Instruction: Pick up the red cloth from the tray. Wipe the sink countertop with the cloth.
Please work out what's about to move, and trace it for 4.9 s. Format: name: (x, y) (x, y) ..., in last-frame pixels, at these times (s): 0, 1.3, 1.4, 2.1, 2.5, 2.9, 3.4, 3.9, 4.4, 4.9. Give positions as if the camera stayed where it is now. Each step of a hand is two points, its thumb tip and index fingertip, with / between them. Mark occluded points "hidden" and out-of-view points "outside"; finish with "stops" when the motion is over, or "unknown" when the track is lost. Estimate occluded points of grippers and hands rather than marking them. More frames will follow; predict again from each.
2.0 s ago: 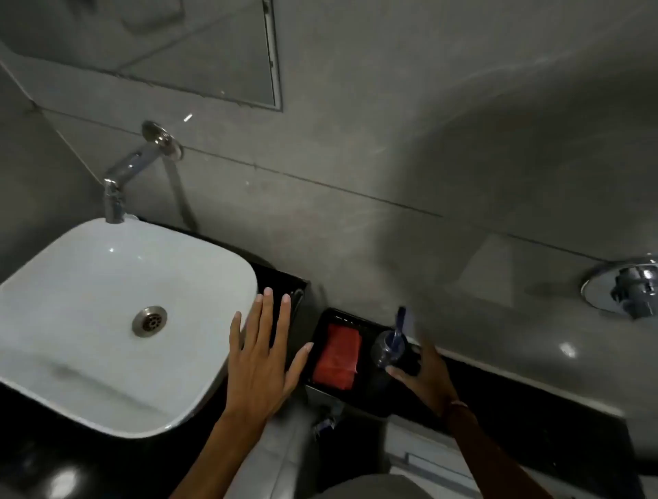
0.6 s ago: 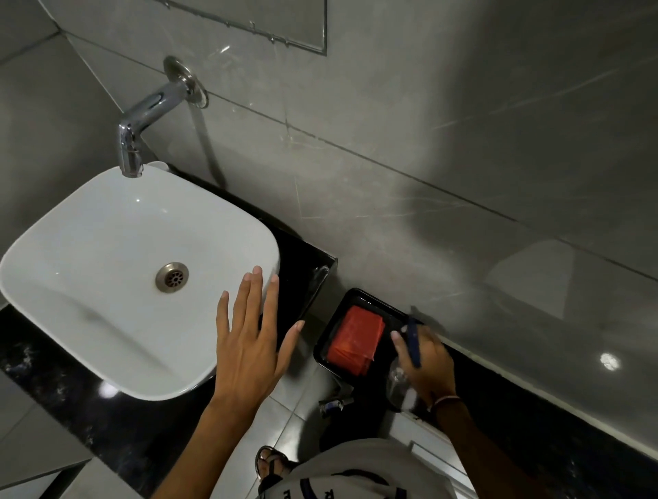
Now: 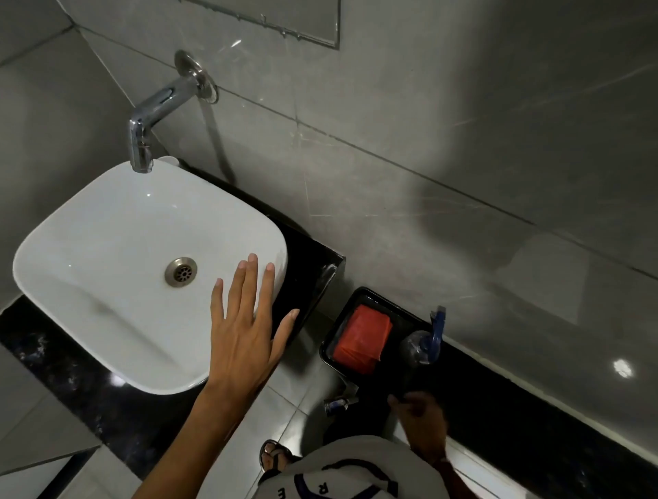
red cloth: (362, 339) (310, 263) (309, 265) (270, 348) (312, 271) (293, 305) (184, 472) (197, 439) (192, 432) (189, 456)
left hand: (289, 308)/(262, 266) (200, 346)/(183, 309) (194, 348)/(181, 310) (178, 351)/(179, 313) (174, 346)/(178, 315) (172, 343)/(174, 311) (161, 396)/(152, 359) (235, 435)/(201, 408) (230, 438)/(202, 409) (216, 476)/(202, 430)
right hand: (387, 403)/(402, 401) (301, 293)/(315, 279) (306, 277)/(315, 264) (276, 340)/(275, 320) (315, 261)/(310, 248) (291, 295)/(292, 277) (201, 435)/(196, 413) (197, 297)/(212, 294) (195, 297)/(213, 296) (195, 296)/(219, 289)

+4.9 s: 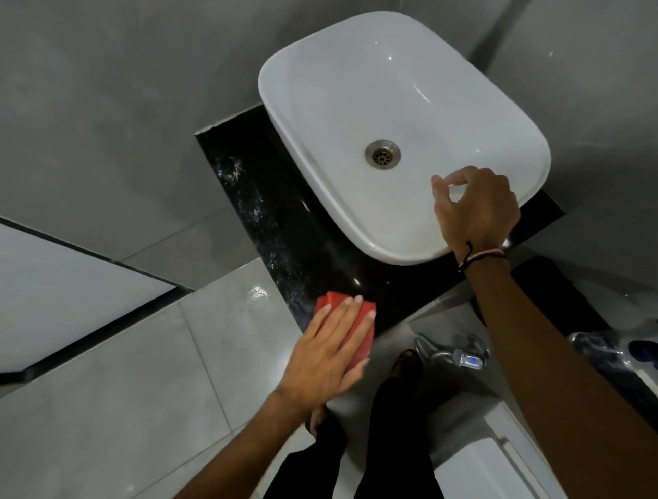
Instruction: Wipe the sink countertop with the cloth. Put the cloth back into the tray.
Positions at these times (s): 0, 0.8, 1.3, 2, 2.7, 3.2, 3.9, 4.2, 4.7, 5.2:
red cloth: (347, 327) (300, 261) (223, 150) (279, 177) (287, 273) (227, 150) (337, 366) (453, 332) (542, 325) (548, 310)
left hand: (366, 358)/(366, 311) (304, 283)/(326, 260) (249, 153)/(238, 131) (278, 199)/(294, 177) (321, 287)/(309, 250) (240, 151)/(236, 129) (366, 390)/(326, 333) (464, 356)/(438, 266) (531, 317)/(509, 311) (516, 316)/(531, 307)
right hand: (439, 172)/(450, 179) (400, 198)/(413, 200) (399, 194)/(417, 196) (403, 193)/(419, 189) (398, 195)/(416, 186) (405, 192)/(420, 185) (411, 184)/(422, 190) (544, 245)/(511, 250) (569, 321)/(535, 313) (541, 325)/(546, 323)

